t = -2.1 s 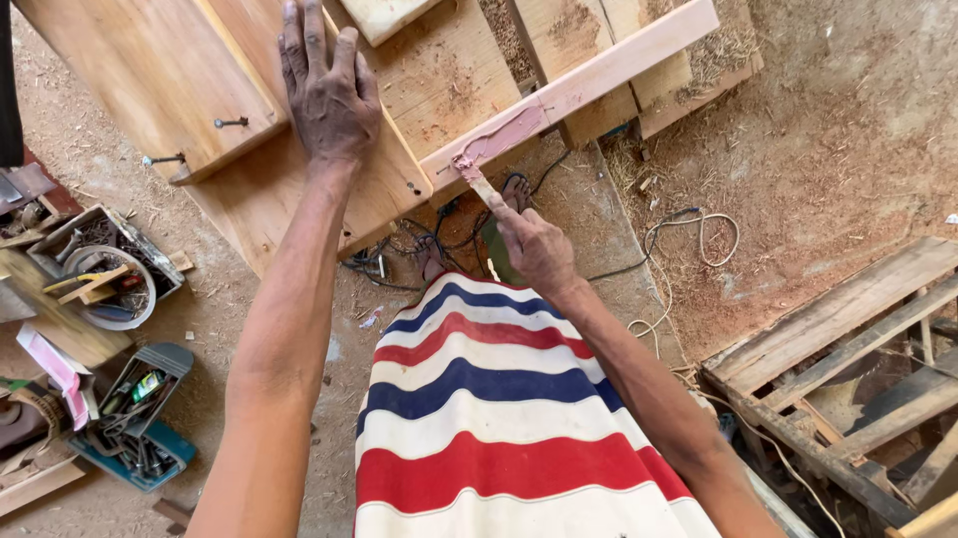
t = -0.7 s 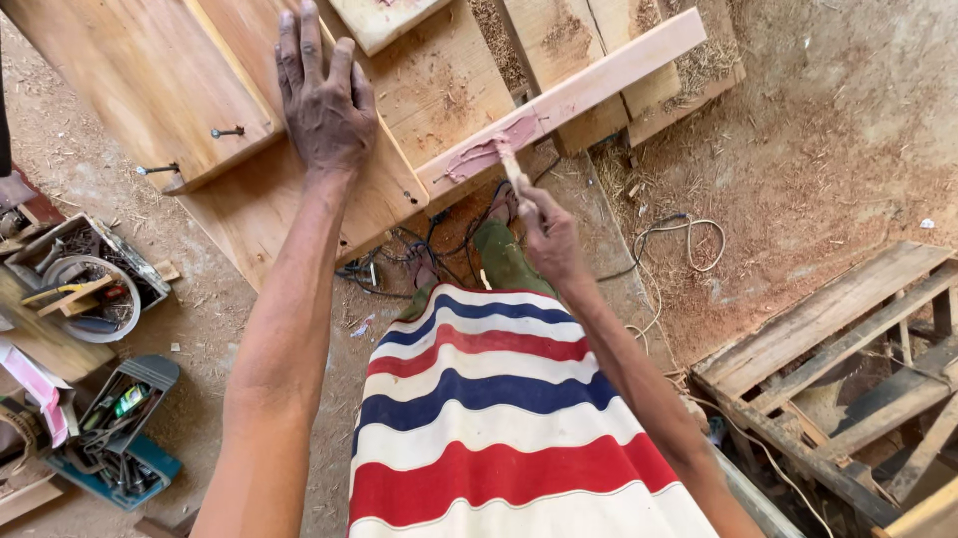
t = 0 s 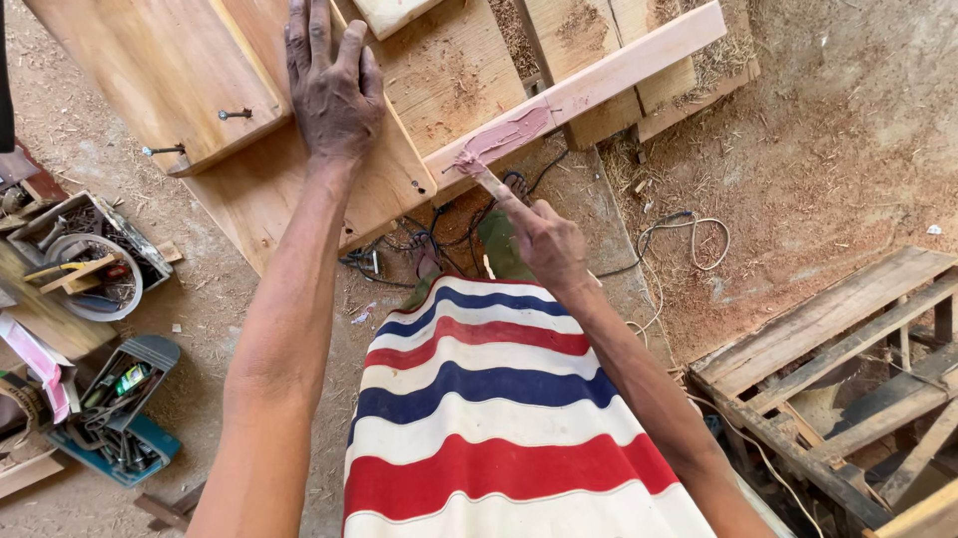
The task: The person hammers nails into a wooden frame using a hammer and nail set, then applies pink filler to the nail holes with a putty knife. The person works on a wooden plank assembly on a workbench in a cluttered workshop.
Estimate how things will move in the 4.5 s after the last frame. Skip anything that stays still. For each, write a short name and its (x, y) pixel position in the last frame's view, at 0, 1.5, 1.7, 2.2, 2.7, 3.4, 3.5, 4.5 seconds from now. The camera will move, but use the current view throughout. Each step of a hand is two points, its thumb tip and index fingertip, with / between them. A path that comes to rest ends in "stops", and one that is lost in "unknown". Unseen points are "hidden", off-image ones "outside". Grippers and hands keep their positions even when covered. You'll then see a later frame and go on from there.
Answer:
flat wooden putty stick: (516, 209) (565, 168) (549, 191) (538, 200) (548, 180) (536, 179) (536, 172) (550, 209)
right hand: (511, 216)/(500, 180) (562, 183)/(566, 139) (537, 198)/(539, 154) (530, 208)/(535, 183) (540, 188)/(538, 166) (531, 191)/(527, 162) (534, 186)/(529, 160) (542, 220)/(535, 188)

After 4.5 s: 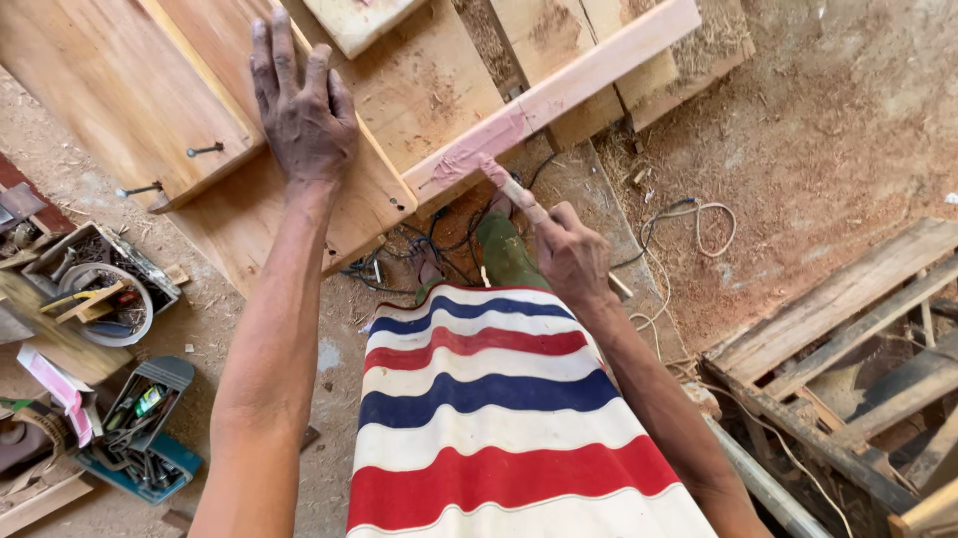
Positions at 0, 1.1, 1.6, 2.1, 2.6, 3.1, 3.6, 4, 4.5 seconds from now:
flat wooden putty stick: (536, 212) (480, 37) (529, 206) (509, 216) (503, 239) (617, 188) (678, 134) outside outside
pale tapered mixing board with pink filler: (359, 15) (359, 15) (359, 15) (359, 15) (359, 15) (359, 15) (359, 15) outside outside
left hand: (330, 67)/(327, 47) (366, 75)/(355, 51) (370, 52)/(358, 55) (370, 38)/(359, 50) (372, 36)/(360, 47) (406, 70)/outside (360, 4)/(265, 5) outside/(299, 11) outside
right hand: (529, 224)/(519, 192) (479, 52)/(471, 17) (530, 222)/(526, 198) (504, 229)/(502, 204) (516, 248)/(502, 227) (627, 195)/(614, 183) (690, 144)/(673, 131) outside outside

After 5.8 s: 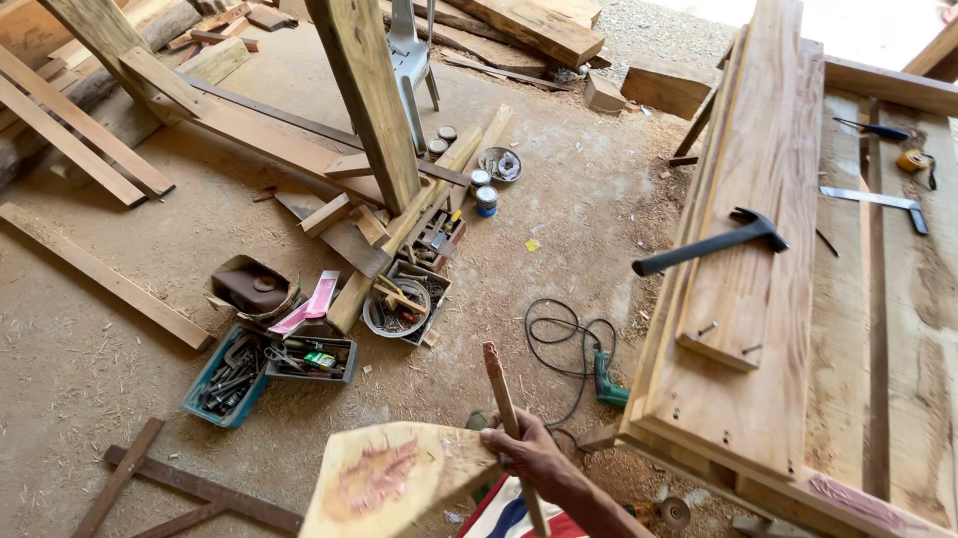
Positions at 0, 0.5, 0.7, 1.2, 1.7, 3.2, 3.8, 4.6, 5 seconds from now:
flat wooden putty stick: (510, 429) (473, 295) (529, 243) (658, 229) (723, 189) (776, 154) (806, 148) (760, 123) (791, 121)
pale tapered mixing board with pink filler: (392, 478) (414, 292) (437, 246) (557, 173) (708, 87) (791, 83) (791, 83) (785, 88) (784, 89)
left hand: (391, 456)/(412, 456) (395, 268)/(407, 274) (434, 235)/(444, 245) (552, 192)/(552, 201) (691, 105)/(682, 122) (871, 111)/(855, 118) (866, 86)/(863, 90) (737, 82)/(772, 81) (736, 86)/(772, 82)
right hand: (485, 435)/(488, 433) (452, 309)/(465, 306) (517, 248)/(519, 251) (659, 224)/(656, 221) (731, 182)/(731, 187) (780, 150)/(778, 165) (808, 145)/(807, 156) (758, 116)/(755, 117) (785, 109)/(778, 117)

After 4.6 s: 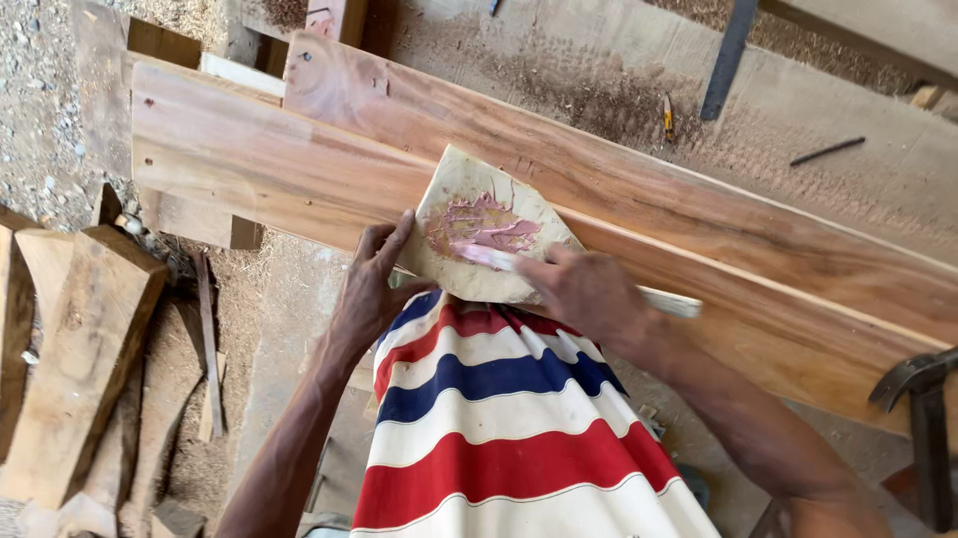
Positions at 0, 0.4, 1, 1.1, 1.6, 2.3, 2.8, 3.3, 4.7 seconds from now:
flat wooden putty stick: (566, 275) (603, 251) (652, 277) (556, 274) (602, 296) (631, 238) outside outside outside
left hand: (435, 289)/(411, 209) (440, 286)/(415, 210) (443, 287)/(418, 211) (443, 288)/(419, 212) (443, 287)/(418, 212) (442, 285)/(415, 212) (336, 145)/(305, 113) (331, 135)/(308, 108) (332, 136)/(311, 112)
right hand: (550, 278)/(530, 265) (566, 254)/(554, 242) (576, 285)/(569, 271) (539, 276)/(537, 263) (552, 296)/(550, 281) (553, 240)/(554, 222) outside outside outside

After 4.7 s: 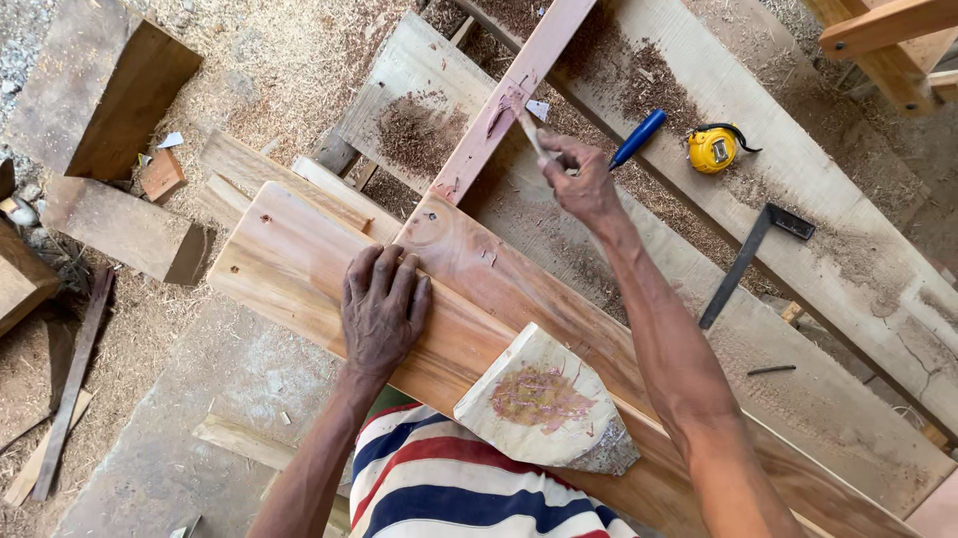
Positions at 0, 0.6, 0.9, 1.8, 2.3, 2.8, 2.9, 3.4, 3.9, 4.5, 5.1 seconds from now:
flat wooden putty stick: (545, 154) (555, 181) (524, 206) (555, 208) (579, 187) (552, 180) (555, 181) (552, 206) (592, 185) (564, 205) (590, 166)
right hand: (547, 162)/(539, 142) (545, 192)/(535, 176) (511, 206)/(502, 189) (537, 210)/(530, 197) (552, 184)/(546, 166) (528, 169)/(509, 157) (524, 178)/(505, 163) (522, 200)/(518, 193) (562, 179)/(560, 158) (554, 206)/(543, 194) (570, 160)/(563, 141)

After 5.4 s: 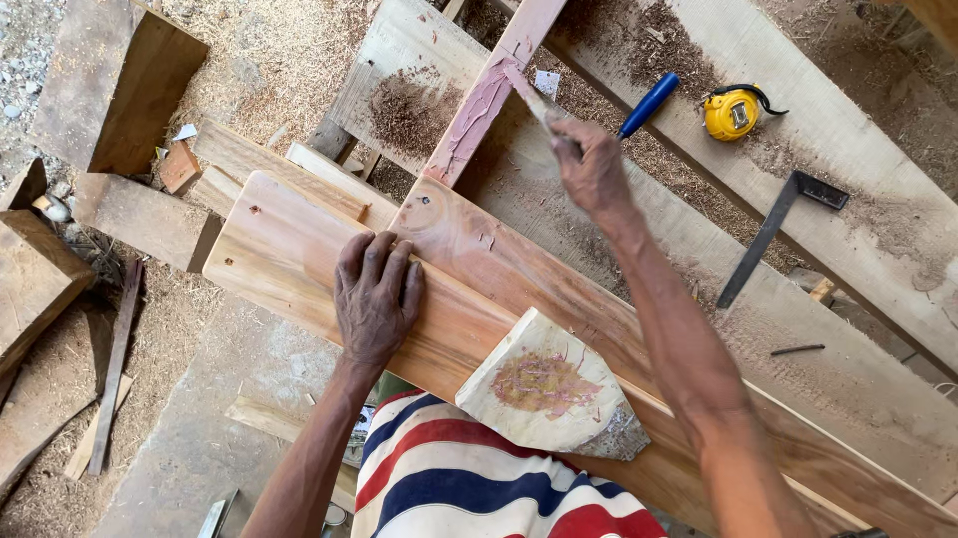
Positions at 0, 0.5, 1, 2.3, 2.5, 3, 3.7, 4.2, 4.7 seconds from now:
flat wooden putty stick: (558, 133) (615, 245) (610, 427) (597, 298) (620, 241) (801, 214) (767, 154) (799, 172) (799, 172)
pale tapered mixing board with pink filler: (546, 389) (546, 389) (546, 389) (636, 226) (673, 177) (848, 163) (822, 120) (838, 134) (838, 134)
left hand: (415, 265)/(406, 242) (413, 261)/(404, 244) (439, 301)/(430, 281) (566, 268)/(579, 249) (604, 209)/(616, 192) (812, 180)/(814, 169) (766, 122)/(772, 93) (709, 272)/(711, 258) (692, 281)/(691, 278)
right hand: (551, 134)/(546, 125) (592, 251)/(586, 217) (583, 418)/(577, 392) (619, 315)/(602, 295) (665, 313)/(667, 290) (690, 349)/(730, 359) (689, 353)/(717, 359) (684, 365)/(729, 359) outside

